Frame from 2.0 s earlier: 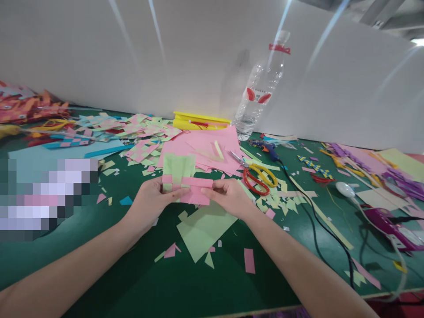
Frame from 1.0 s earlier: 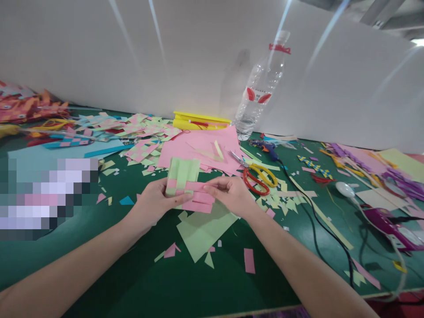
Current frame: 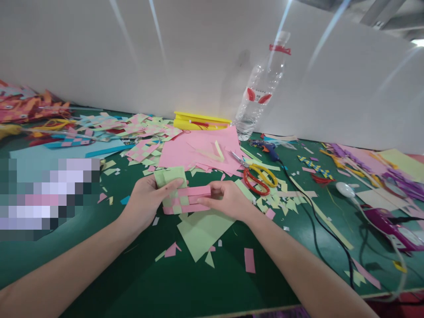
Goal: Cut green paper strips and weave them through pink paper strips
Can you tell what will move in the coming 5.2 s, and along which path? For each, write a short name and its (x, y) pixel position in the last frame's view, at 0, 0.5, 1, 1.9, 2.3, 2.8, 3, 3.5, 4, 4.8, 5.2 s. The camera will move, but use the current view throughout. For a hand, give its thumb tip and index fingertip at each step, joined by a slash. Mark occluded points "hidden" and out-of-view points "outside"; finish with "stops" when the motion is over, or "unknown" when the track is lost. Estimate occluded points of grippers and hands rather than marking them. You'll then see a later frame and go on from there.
pink and green woven paper piece: (182, 193) (182, 194) (180, 193) (178, 191) (182, 185) (180, 179) (180, 178) (182, 180) (181, 179) (185, 182) (187, 179)
left hand: (183, 180)/(182, 184) (183, 180)/(181, 183) (182, 179)/(179, 182) (178, 176)/(177, 179) (181, 177)/(179, 169) (188, 186)/(187, 181) (187, 186)/(187, 184) (188, 187)/(188, 185) (187, 183)/(188, 183) (187, 183)/(186, 183) (194, 192)/(193, 181)
right hand: (198, 201)/(205, 200) (199, 201)/(213, 203) (199, 201)/(203, 205) (200, 201)/(201, 207) (203, 193)/(208, 201) (203, 192)/(210, 200) (202, 195)/(209, 203) (201, 196)/(200, 198) (199, 199)/(195, 204) (202, 193)/(201, 200) (202, 190)/(201, 198)

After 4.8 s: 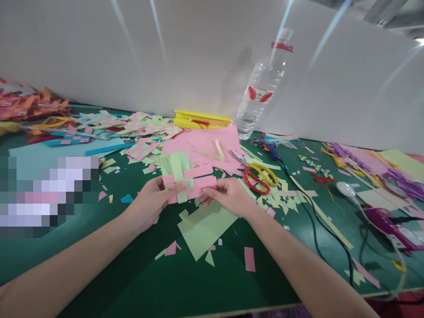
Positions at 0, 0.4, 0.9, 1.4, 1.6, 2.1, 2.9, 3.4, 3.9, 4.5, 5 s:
pink and green woven paper piece: (185, 180) (188, 177) (189, 175) (192, 168) (192, 168) (189, 172) (190, 172) (198, 179) (206, 176) (204, 177) (202, 179)
left hand: (187, 182)/(186, 181) (194, 191)/(194, 180) (192, 187)/(194, 180) (188, 183)/(191, 181) (188, 182)/(191, 180) (193, 187)/(193, 184) (191, 187)/(193, 184) (197, 194)/(196, 194) (198, 199)/(197, 192) (198, 197)/(198, 193) (198, 195)/(198, 198)
right hand: (202, 191)/(201, 198) (202, 189)/(201, 197) (205, 186)/(204, 194) (208, 182)/(208, 190) (207, 184)/(207, 191) (206, 187)/(211, 198) (206, 186)/(209, 197) (205, 185)/(208, 169) (208, 180)/(212, 188) (205, 183)/(217, 195) (204, 188)/(207, 192)

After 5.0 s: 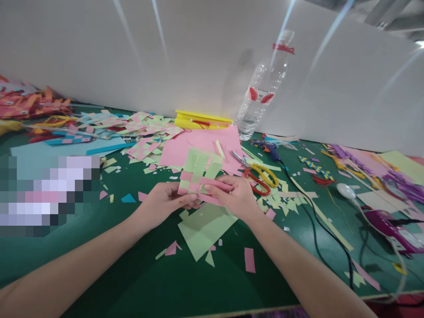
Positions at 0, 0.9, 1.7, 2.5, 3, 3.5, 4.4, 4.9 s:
pink and green woven paper piece: (203, 179) (208, 190) (213, 196) (213, 203) (212, 205) (213, 203) (202, 196) (202, 196)
left hand: (199, 196)/(198, 199) (200, 203)/(192, 212) (201, 205)/(192, 210) (203, 212)/(207, 188) (203, 222)/(207, 185) (202, 222)/(206, 191) (197, 196)/(193, 187) (198, 199)/(191, 201)
right hand: (205, 188)/(208, 193) (208, 187)/(208, 186) (211, 181)/(213, 185) (209, 182)/(214, 183) (208, 181)/(211, 186) (209, 182)/(211, 188) (207, 184)/(208, 184) (205, 186)/(208, 190)

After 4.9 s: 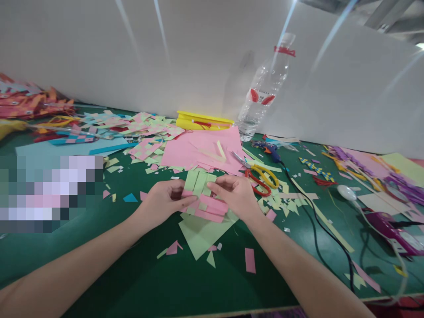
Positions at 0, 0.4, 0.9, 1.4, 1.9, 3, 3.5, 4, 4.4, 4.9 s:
pink and green woven paper piece: (203, 196) (196, 198) (191, 195) (186, 191) (186, 191) (200, 187) (206, 203) (207, 201) (207, 202) (209, 215)
left hand: (200, 199)/(193, 201) (201, 201)/(193, 208) (198, 198)/(192, 203) (196, 192)/(186, 204) (195, 193)/(187, 201) (195, 187)/(194, 190) (200, 199)/(186, 211) (195, 187)/(195, 198) (196, 191)/(196, 199) (201, 198)/(201, 197)
right hand: (207, 186)/(209, 190) (202, 194)/(203, 195) (203, 194)/(201, 184) (201, 195)/(197, 195) (199, 199)/(196, 195) (204, 189)/(206, 195) (205, 188)/(206, 186) (208, 185)/(213, 190) (209, 182)/(211, 182) (208, 186)/(208, 188)

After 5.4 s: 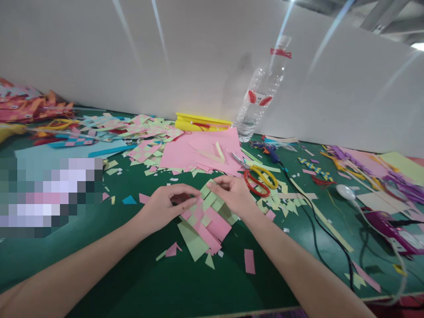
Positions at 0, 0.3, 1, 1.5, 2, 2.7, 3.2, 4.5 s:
pink and green woven paper piece: (208, 216) (209, 215) (208, 207) (198, 206) (198, 211) stops
left hand: (198, 199)/(201, 198) (199, 199)/(201, 199) (196, 195)/(195, 183) (192, 191)/(191, 181) (198, 213)/(200, 192) (195, 212)/(198, 199) (195, 210)/(197, 201) (180, 191)/(185, 189)
right hand: (207, 186)/(207, 188) (208, 185)/(208, 187) (214, 177)/(215, 182) (212, 185)/(215, 189) (203, 203)/(202, 192) (203, 215)/(198, 198) (206, 212)/(206, 204) (198, 213)/(191, 194)

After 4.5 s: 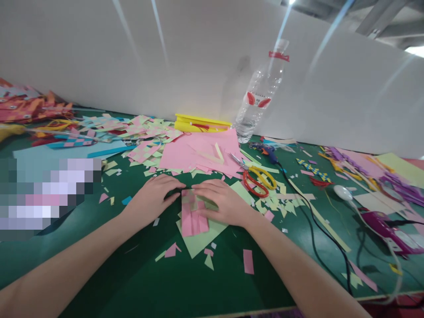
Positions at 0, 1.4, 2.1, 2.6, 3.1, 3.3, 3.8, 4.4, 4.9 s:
left hand: (180, 192)/(184, 190) (190, 198)/(188, 196) (192, 190)/(192, 194) (192, 192)/(192, 195) (194, 193)/(192, 197) (193, 192)/(190, 195) (195, 197)/(194, 197) stops
right hand: (197, 213)/(190, 195) (198, 194)/(193, 190) (197, 192)/(194, 194) (197, 193)/(192, 196) (198, 192)/(194, 194) (201, 190)/(198, 191) (200, 195)/(198, 194) stops

